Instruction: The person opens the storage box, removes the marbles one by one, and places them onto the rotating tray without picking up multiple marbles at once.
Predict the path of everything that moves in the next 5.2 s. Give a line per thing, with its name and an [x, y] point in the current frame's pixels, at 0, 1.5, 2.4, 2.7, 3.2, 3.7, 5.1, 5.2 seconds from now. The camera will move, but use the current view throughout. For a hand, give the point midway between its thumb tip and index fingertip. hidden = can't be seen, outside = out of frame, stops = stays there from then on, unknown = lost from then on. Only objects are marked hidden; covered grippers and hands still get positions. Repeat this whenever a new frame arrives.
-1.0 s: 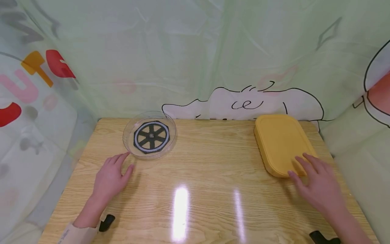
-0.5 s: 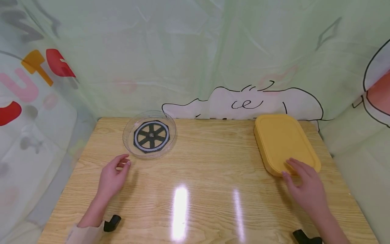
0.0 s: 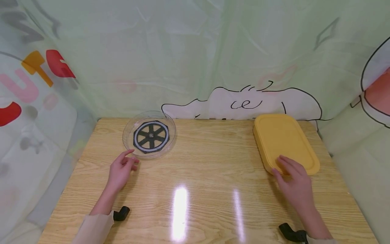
yellow storage box: [285, 149] [278, 149] [262, 150] [252, 150] [242, 148] [231, 145] [224, 145] [224, 145]
yellow box lid: [286, 144] [279, 145] [262, 147] [252, 147] [242, 144] [231, 142] [225, 142] [225, 142]
right hand: [284, 166] [273, 167] [256, 170] [248, 169] [236, 167] [223, 162] [216, 161] [215, 162]

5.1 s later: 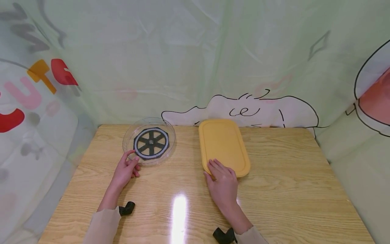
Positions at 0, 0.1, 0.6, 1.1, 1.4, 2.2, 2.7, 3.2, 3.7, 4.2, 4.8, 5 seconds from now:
yellow box lid: [224, 148] [224, 148] [224, 147] [226, 146] [229, 145] [245, 136] [256, 147] [267, 151] [273, 156] [273, 161] [271, 164] [271, 164]
right hand: [215, 167] [215, 167] [216, 167] [221, 164] [228, 163] [261, 153] [281, 153] [303, 160] [314, 166] [314, 175] stops

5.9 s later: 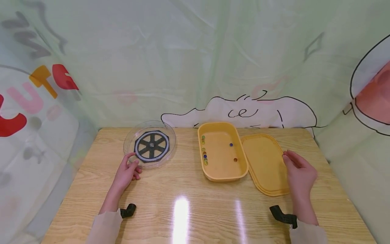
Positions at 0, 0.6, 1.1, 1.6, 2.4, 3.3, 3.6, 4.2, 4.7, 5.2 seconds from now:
right hand: [294, 153] [258, 135] [232, 130] [224, 128] [217, 134] [213, 136] [212, 137] [212, 139] [214, 137] [217, 133]

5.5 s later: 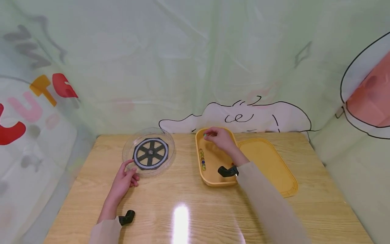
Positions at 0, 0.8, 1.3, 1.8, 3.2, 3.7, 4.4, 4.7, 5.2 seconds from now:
green glass marble: [205, 136] [184, 141] [169, 145] [163, 148] [154, 149] [147, 159] [137, 173] stops
right hand: [213, 136] [192, 141] [177, 145] [171, 147] [164, 148] [167, 146] [190, 135] [201, 134] [209, 138]

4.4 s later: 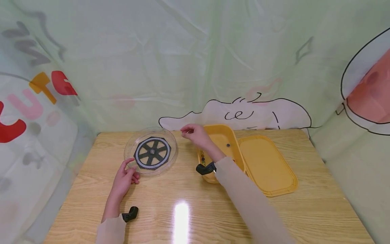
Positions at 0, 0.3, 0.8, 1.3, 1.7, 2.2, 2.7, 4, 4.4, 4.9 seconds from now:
right hand: [190, 133] [201, 132] [209, 136] [209, 142] [209, 145] [209, 146] [209, 147] [208, 148] [209, 146] [210, 142]

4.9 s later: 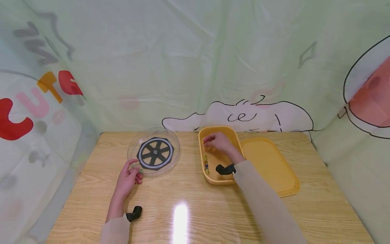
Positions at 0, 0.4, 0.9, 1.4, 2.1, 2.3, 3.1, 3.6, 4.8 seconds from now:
amber glass marble: [205, 144] [205, 143] [196, 142] [177, 145] [162, 151] [162, 151] [157, 157] hidden hidden
right hand: [213, 143] [212, 140] [203, 140] [185, 144] [172, 150] [171, 151] [166, 157] [168, 156] [205, 139]

